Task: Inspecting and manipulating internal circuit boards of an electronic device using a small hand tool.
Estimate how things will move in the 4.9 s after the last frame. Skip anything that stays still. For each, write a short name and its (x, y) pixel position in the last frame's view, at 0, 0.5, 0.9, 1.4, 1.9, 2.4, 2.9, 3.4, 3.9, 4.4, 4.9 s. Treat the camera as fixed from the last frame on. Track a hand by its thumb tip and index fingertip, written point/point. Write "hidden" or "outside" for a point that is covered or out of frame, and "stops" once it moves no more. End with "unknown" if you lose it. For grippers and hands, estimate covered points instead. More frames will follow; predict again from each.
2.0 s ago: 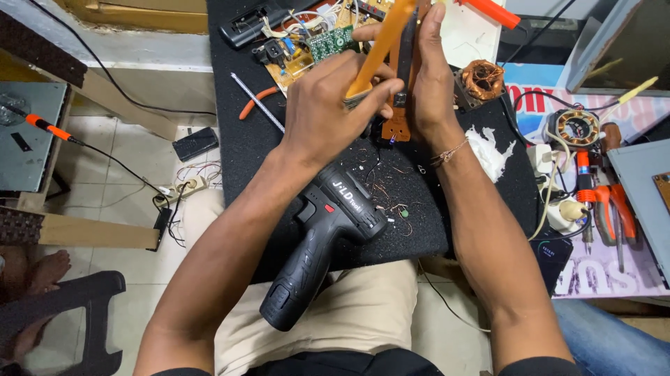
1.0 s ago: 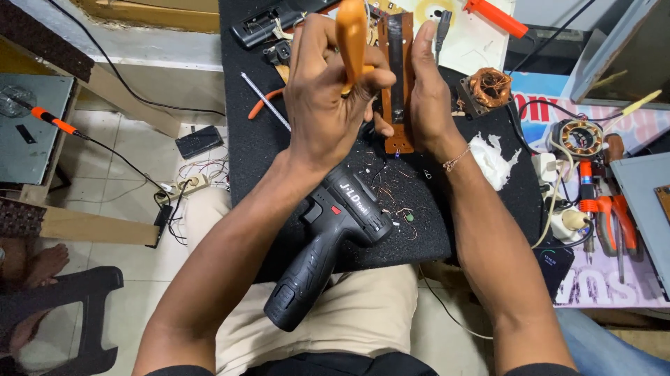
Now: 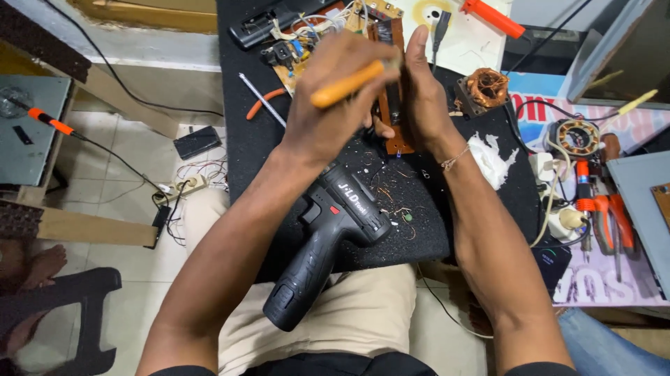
orange-handled brush: (361, 77) (290, 60) (395, 78) (418, 107) (406, 90) (419, 107) (350, 56) (371, 71) (367, 66) (362, 65) (370, 72)
long narrow brown and green circuit board: (394, 86) (389, 88) (423, 65) (425, 57) (444, 58) (422, 62) (419, 66) (414, 72) (411, 77) (420, 63) (427, 57)
left hand: (396, 71)/(395, 57) (332, 21)/(322, 16) (391, 92)/(392, 83) (395, 107)/(408, 98) (388, 90)/(404, 81) (393, 103)/(409, 93) (376, 67)/(385, 92) (412, 86)/(403, 82) (399, 87)/(374, 98) (408, 83)/(384, 96) (416, 98)/(406, 93)
right hand: (424, 39)/(365, 57) (423, 33)/(335, 81) (463, 19)/(374, 36) (467, 26)/(380, 40) (492, 19)/(400, 27) (465, 25)/(376, 45) (459, 25)/(372, 48) (453, 31)/(373, 55) (444, 32)/(367, 57) (461, 24)/(382, 52) (473, 25)/(394, 53)

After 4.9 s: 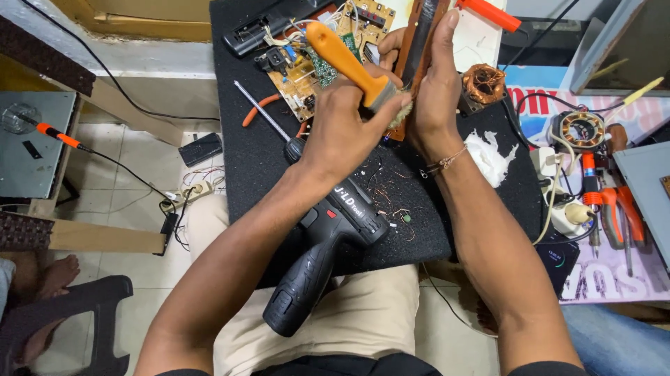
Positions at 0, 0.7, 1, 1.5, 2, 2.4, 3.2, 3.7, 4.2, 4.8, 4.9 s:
orange-handled brush: (359, 75) (364, 85) (354, 82) (347, 98) (348, 100) (348, 112) (320, 102) (300, 92) (309, 103) (279, 84) (281, 86)
long narrow brown and green circuit board: (415, 57) (412, 60) (416, 61) (412, 63) (414, 63) (403, 60) (372, 96) (369, 92) (376, 90) (355, 60) (354, 59)
left hand: (407, 98)/(397, 94) (392, 92)/(383, 91) (392, 86)/(383, 75) (393, 82)/(388, 70) (389, 96)/(383, 94) (398, 90)/(398, 64) (357, 55)/(355, 38) (320, 33)/(318, 6) (355, 48)/(354, 45) (319, 31)/(319, 29) (324, 33)/(323, 32)
right hand: (458, 24)/(382, 55) (455, 27)/(387, 53) (461, 25)/(390, 53) (456, 23)/(384, 45) (464, 19)/(385, 40) (436, 27)/(385, 38) (404, 51)/(345, 90) (398, 46)/(324, 96) (389, 40)/(349, 111) (355, 74)/(342, 88) (356, 71)/(343, 84)

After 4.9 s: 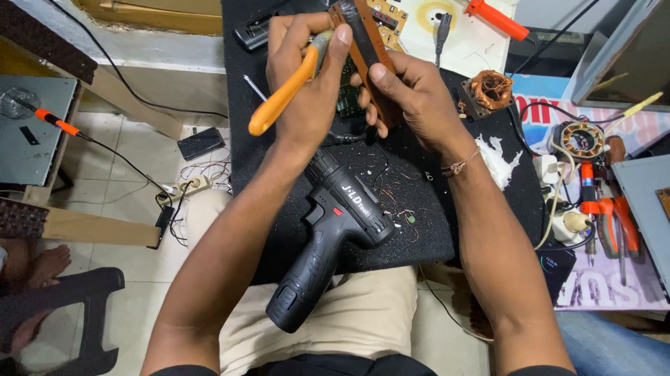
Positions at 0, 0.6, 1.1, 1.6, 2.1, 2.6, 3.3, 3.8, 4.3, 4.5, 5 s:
orange-handled brush: (296, 80) (303, 83) (314, 87) (314, 89) (311, 91) (337, 104) (350, 108) (351, 109) (341, 103) (336, 98) (310, 82)
long narrow brown and green circuit board: (368, 57) (374, 57) (389, 49) (399, 44) (402, 41) (411, 41) (413, 32) (406, 33) (401, 34) (395, 37) (365, 58)
left hand: (343, 29)/(340, 29) (350, 34)/(344, 38) (363, 40)/(361, 38) (365, 42)/(366, 41) (370, 45)/(369, 39) (398, 68)/(398, 57) (404, 77)/(406, 60) (398, 76)/(403, 55) (388, 63)/(394, 38) (387, 59)/(386, 32) (347, 30)/(341, 1)
right hand: (371, 69)/(356, 83) (387, 85)/(358, 78) (398, 76)/(371, 66) (411, 59)/(378, 58) (405, 67)/(381, 55) (417, 63)/(400, 53) (422, 59)/(400, 59) (412, 52)/(392, 43) (407, 68)/(393, 59) (400, 73)/(382, 62) (376, 77)/(355, 78)

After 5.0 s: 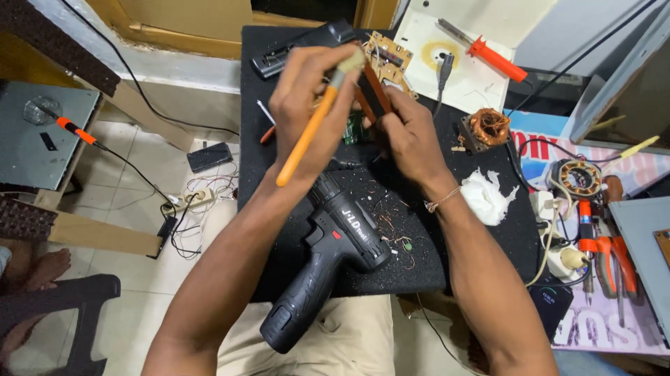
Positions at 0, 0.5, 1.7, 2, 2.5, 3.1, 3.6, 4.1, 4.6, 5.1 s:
orange-handled brush: (319, 115) (317, 112) (328, 119) (334, 124) (313, 114) (307, 110) (330, 124) (327, 133) (321, 123) (341, 131)
long narrow brown and green circuit board: (372, 94) (371, 93) (388, 85) (383, 80) (386, 93) (371, 102) (376, 108) (374, 111) (375, 105) (387, 96)
left hand: (356, 71)/(352, 47) (347, 65)/(345, 44) (374, 84)/(373, 67) (377, 90)/(376, 70) (366, 78)/(353, 47) (347, 66)/(344, 49) (371, 86)/(370, 71) (365, 85)/(363, 73) (356, 81)/(354, 70) (374, 105)/(368, 100)
right hand: (380, 111)/(362, 111) (382, 116)/(361, 111) (391, 86)/(383, 88) (380, 94)/(364, 92) (398, 80)/(366, 137) (384, 92)/(362, 155) (387, 95)/(367, 155) (378, 102)/(365, 160) (388, 95)/(364, 153) (401, 84)/(376, 147)

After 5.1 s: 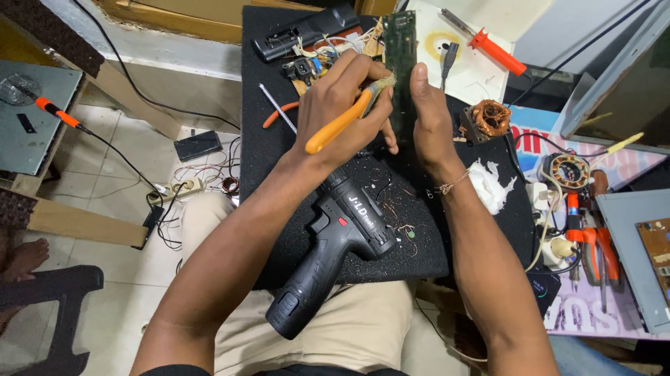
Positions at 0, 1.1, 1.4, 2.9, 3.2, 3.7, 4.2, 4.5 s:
orange-handled brush: (351, 115) (337, 105) (371, 136) (377, 147) (349, 117) (393, 160) (385, 147) (385, 144)
long narrow brown and green circuit board: (401, 79) (386, 87) (397, 68) (397, 74) (395, 85) (417, 65) (435, 65) (432, 66)
left hand: (385, 89)/(381, 83) (369, 56)/(368, 35) (387, 98)/(398, 72) (387, 131)/(408, 90) (382, 72)/(381, 49) (403, 116)/(418, 107) (398, 119)/(408, 101) (402, 119)/(410, 102)
right hand: (417, 67)/(385, 132) (400, 76)/(369, 133) (417, 70)/(388, 112) (432, 68)/(420, 58) (436, 70)/(378, 130) (446, 62)/(381, 75) (459, 56)/(396, 60) (454, 57)/(394, 59)

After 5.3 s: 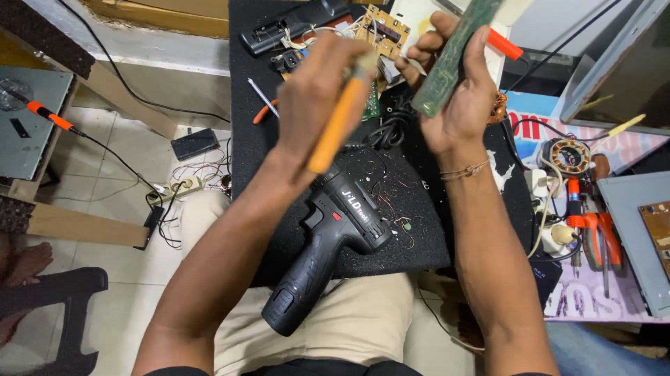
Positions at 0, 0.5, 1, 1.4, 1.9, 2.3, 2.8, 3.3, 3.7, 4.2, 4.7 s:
orange-handled brush: (343, 113) (302, 69) (304, 70) (288, 64) (294, 62) (293, 62) (294, 63) (293, 61) (286, 54) (326, 94) (352, 110)
long narrow brown and green circuit board: (456, 52) (470, 23) outside outside outside hidden hidden hidden hidden outside outside
yellow circuit board with white wires: (383, 35) (383, 35) (383, 35) (383, 35) (383, 35) (367, 35) (353, 37) (381, 36) (430, 19) (465, 22) (437, 38)
left hand: (366, 65)/(368, 51) (307, 17)/(304, 9) (297, 17)/(284, 8) (272, 16)/(259, 9) (281, 18)/(267, 15) (280, 22)/(270, 22) (279, 24)/(271, 28) (285, 26)/(275, 32) (283, 13)/(281, 16) (356, 36)/(358, 19) (403, 74)/(392, 56)
right hand: (485, 34)/(433, 21) (490, 30)/(453, 26) (431, 2)/outside outside outside (407, 17)/(395, 22) (382, 53)/(376, 12) (410, 42)/(427, 8) (458, 25)/outside (498, 14)/outside (450, 32)/(450, 17)

